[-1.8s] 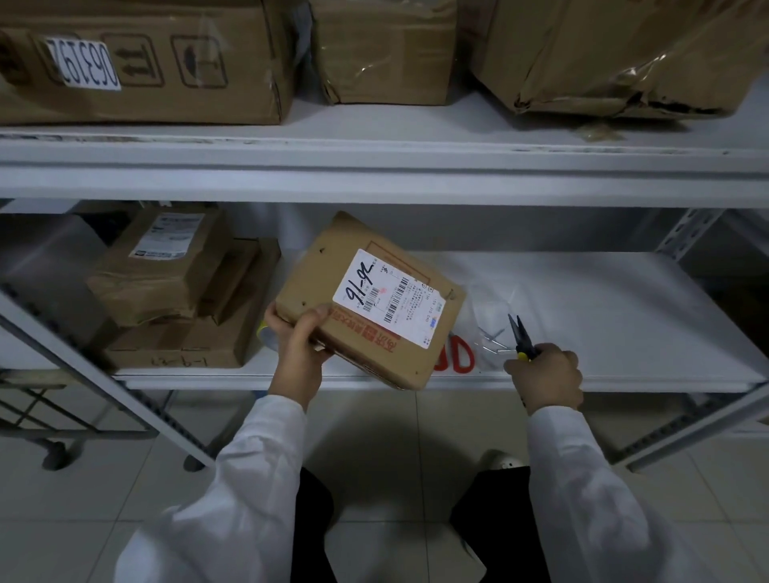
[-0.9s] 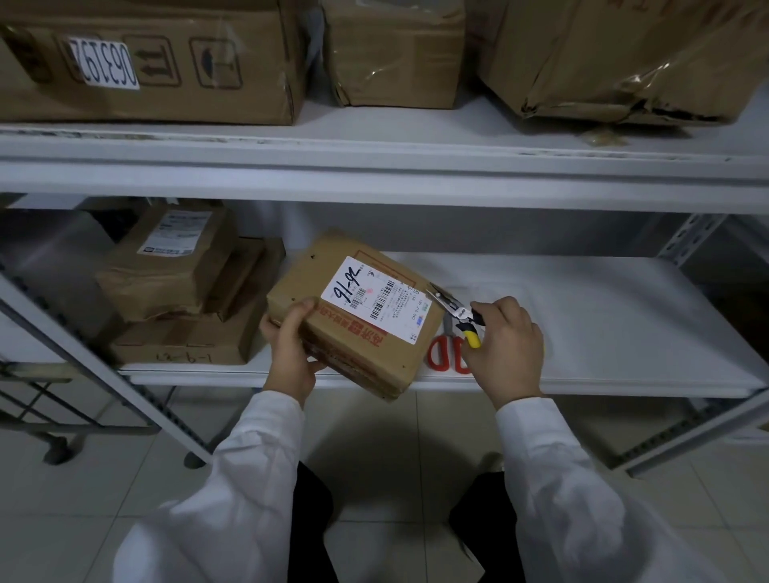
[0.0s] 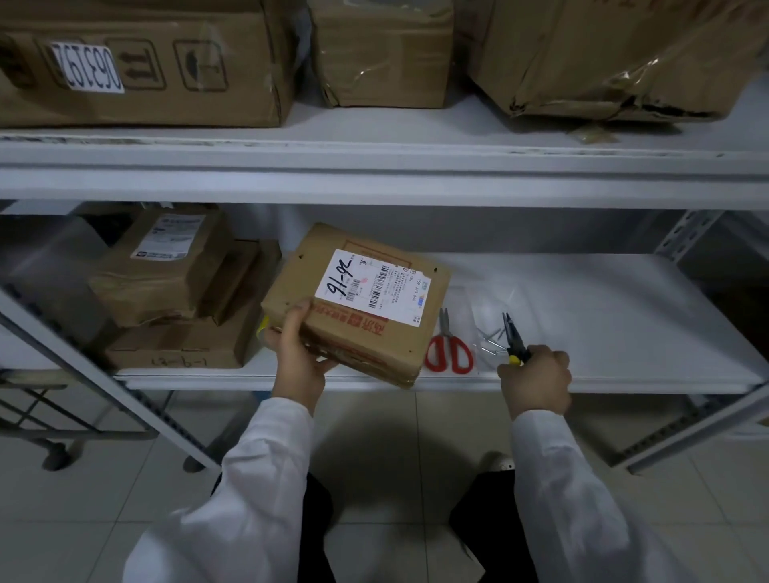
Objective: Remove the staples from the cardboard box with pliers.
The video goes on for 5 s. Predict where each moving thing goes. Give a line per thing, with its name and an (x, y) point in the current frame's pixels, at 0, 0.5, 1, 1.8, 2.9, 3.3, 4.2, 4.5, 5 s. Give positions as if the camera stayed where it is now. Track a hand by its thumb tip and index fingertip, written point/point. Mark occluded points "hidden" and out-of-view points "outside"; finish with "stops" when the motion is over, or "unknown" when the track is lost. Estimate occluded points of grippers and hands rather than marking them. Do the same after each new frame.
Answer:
small cardboard box with red airplane print: (357, 304) (361, 308) (364, 302) (403, 314) (391, 326) (388, 352) (355, 308) (373, 296) (393, 322)
pliers with yellow and black handles: (517, 346) (515, 354) (515, 338) (497, 305) (480, 327) (458, 333) (468, 310) (479, 319) (487, 319)
left hand: (308, 301)/(298, 309) (305, 306)/(326, 306) (303, 305)/(333, 305) (327, 323)/(376, 344) (335, 325)/(350, 319) (322, 292)/(370, 301) (274, 303)/(294, 311) (294, 317)/(298, 285) (343, 320)/(345, 292)
right hand: (511, 371)/(522, 361) (512, 376)/(529, 364) (497, 347)/(517, 356) (463, 295)/(478, 293) (446, 328)/(454, 321) (420, 332)/(428, 318) (437, 298)/(448, 297) (447, 306)/(440, 306) (457, 306)/(459, 301)

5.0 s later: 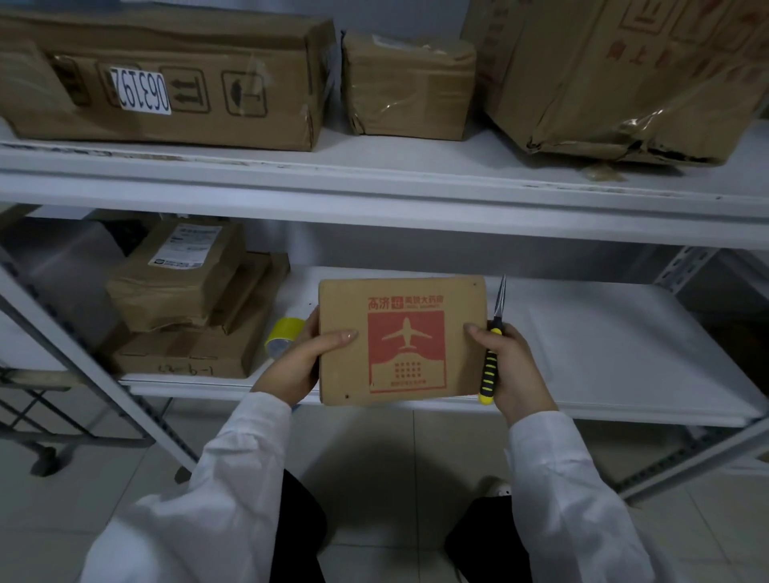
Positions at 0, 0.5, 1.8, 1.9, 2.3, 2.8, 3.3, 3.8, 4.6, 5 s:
small cardboard box with red airplane print: (402, 339) (399, 327) (387, 326) (387, 327) (392, 325) (392, 322) (388, 325) (374, 320) (399, 312) (389, 325)
pliers with yellow and black handles: (494, 340) (495, 340) (496, 338) (496, 337) (492, 347) (482, 353) (475, 356) (477, 359) (478, 359) (471, 371)
left hand: (356, 336)/(357, 308) (293, 285)/(347, 296) (321, 346)/(331, 309) (321, 350)/(327, 317) (342, 319)/(325, 313) (344, 339)/(330, 309) (352, 351)/(335, 329) (305, 313)/(326, 321) (369, 300)/(368, 302) (374, 328)/(368, 332)
right hand: (465, 327)/(467, 322) (466, 329)/(464, 317) (471, 327)/(469, 323) (468, 324)/(469, 325) (466, 340)/(472, 341) (458, 324)/(446, 325) (448, 332)/(443, 333) (444, 355)/(434, 322) (457, 349)/(464, 330) (451, 362)/(454, 351)

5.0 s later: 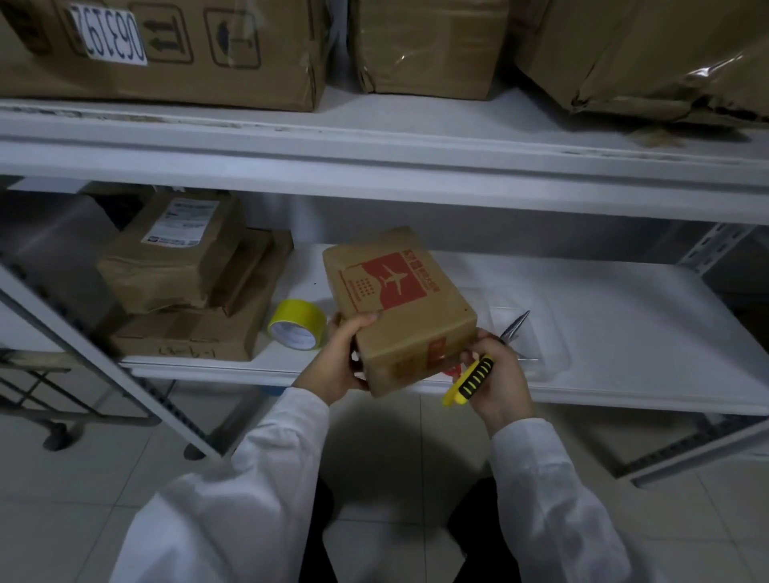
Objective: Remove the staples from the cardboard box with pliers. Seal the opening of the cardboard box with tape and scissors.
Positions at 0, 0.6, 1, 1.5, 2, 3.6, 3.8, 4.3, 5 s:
pliers with yellow and black handles: (487, 358) (474, 345) (471, 341) (469, 325) (469, 311) (495, 312) (489, 325) (465, 338) (465, 327)
red-handled scissors: (453, 370) (453, 370) (453, 370) (453, 370) hidden (518, 291) (519, 296) (491, 317) (474, 333)
left hand: (384, 313)/(376, 316) (356, 308)/(363, 312) (361, 302)/(369, 307) (389, 287)/(386, 280) (456, 325)/(467, 331) (474, 330)/(488, 326) (460, 345)/(476, 338) (466, 352)/(473, 356) (439, 362)/(457, 372)
right hand: (465, 349)/(469, 337) (468, 321)/(461, 342) (458, 331)/(457, 337) (464, 319)/(460, 329) (462, 314)/(449, 318) (488, 317)/(489, 306) (488, 323)/(490, 314) (475, 341)/(468, 338) (466, 352)/(464, 358)

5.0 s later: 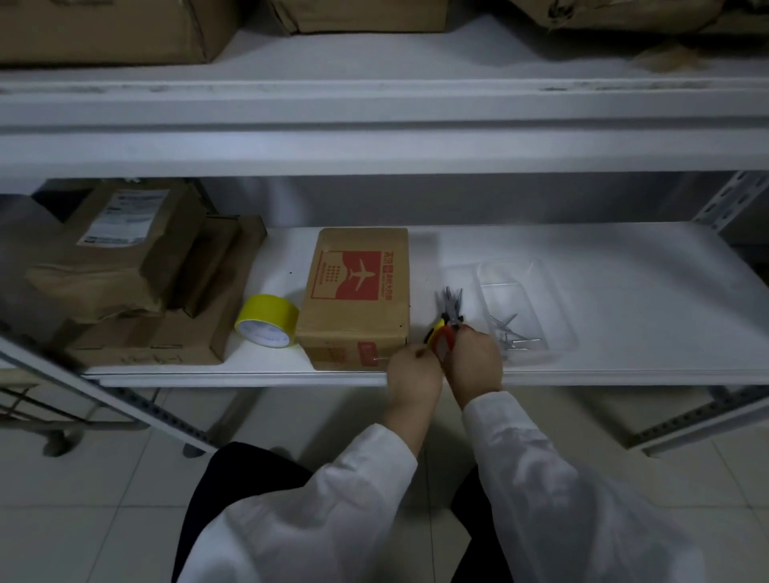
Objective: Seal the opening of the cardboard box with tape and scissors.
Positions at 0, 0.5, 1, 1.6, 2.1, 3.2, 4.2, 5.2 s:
small cardboard box with red airplane print: (356, 298) (356, 298) (358, 270) (356, 300) (353, 296) (360, 293) (364, 292) (373, 298)
pliers with yellow and black handles: (437, 325) (386, 348) stops
red-handled scissors: (451, 329) (418, 359) (418, 359) (418, 359) (418, 359) (418, 359) (449, 326) (477, 339)
left hand: (424, 355)/(443, 365) (296, 306)/(278, 306) (308, 320)/(314, 315) (335, 307)/(301, 308) (380, 316)/(363, 326) (295, 293)/(300, 288) (299, 289)/(306, 285) (302, 301)/(315, 301)
right hand: (455, 340)/(454, 345) (400, 290)/(418, 308) (398, 337)/(399, 324) (379, 328)/(385, 337) (376, 325)/(380, 329) (433, 294)/(435, 300) (427, 345)/(449, 314) (430, 294)/(422, 276)

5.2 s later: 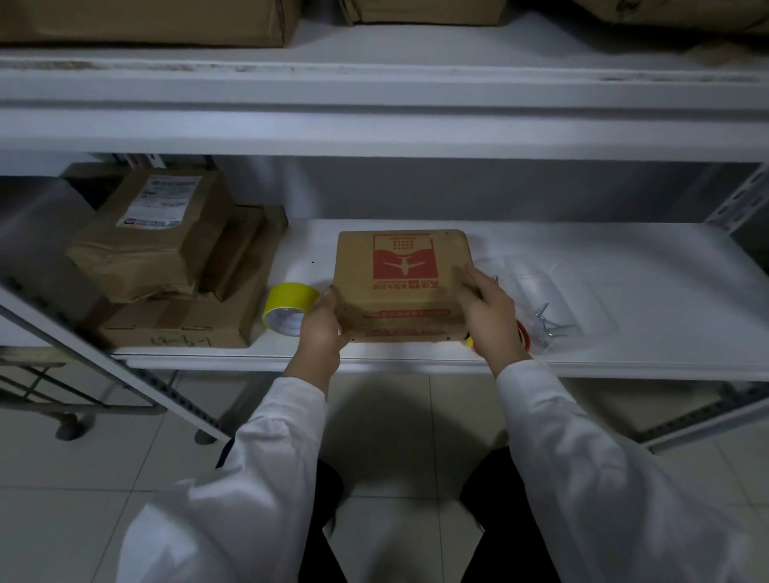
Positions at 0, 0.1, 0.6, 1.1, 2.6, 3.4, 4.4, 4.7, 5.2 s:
yellow tape roll: (291, 308) (291, 308) (305, 313) (292, 318) (337, 381) (351, 348) (356, 351) (349, 369) (350, 362)
left hand: (334, 287)/(344, 288) (321, 296)/(334, 296) (313, 323)/(307, 280) (304, 317)/(295, 302) (346, 341)/(346, 340) (350, 302)/(352, 316) (352, 312)/(351, 320) (351, 333)/(348, 331) (350, 324)/(348, 325)
right hand: (459, 282)/(451, 265) (456, 286)/(451, 274) (364, 309)/(354, 276) (364, 320)/(340, 292) (331, 326)/(330, 327) (343, 285)/(346, 289) (328, 283)/(345, 270) (328, 284)/(343, 272) (328, 306)/(340, 273)

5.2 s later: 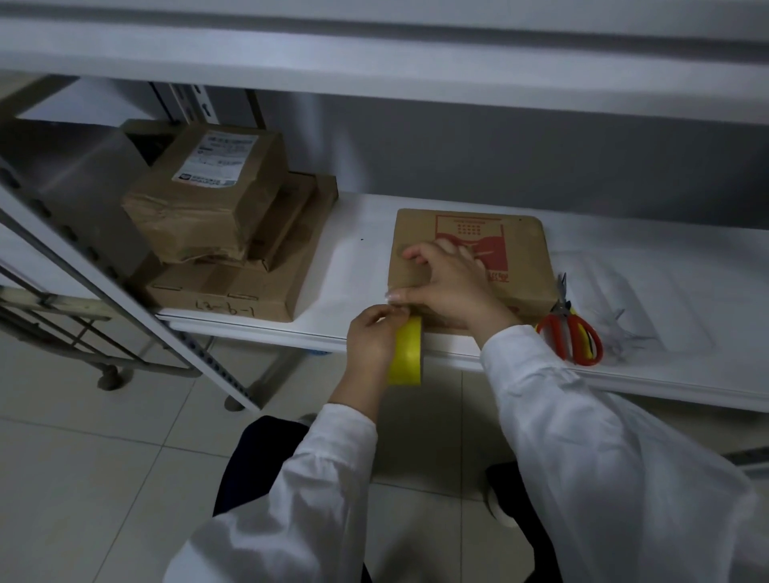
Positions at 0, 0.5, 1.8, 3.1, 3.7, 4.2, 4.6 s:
red-handled scissors: (567, 328) (567, 328) (569, 313) (486, 301) (474, 341) (465, 342) (452, 270)
yellow tape roll: (404, 351) (408, 356) (422, 358) (404, 364) (404, 364) stops
left hand: (406, 310)/(406, 311) (412, 312)/(408, 319) (410, 301)/(427, 320) (400, 322)/(402, 319) stops
right hand: (386, 288)/(401, 252) (388, 296)/(402, 250) (558, 337)/(561, 325) (455, 327)/(491, 296) (445, 359)/(468, 355) (439, 365)/(470, 353) (435, 292)/(460, 249)

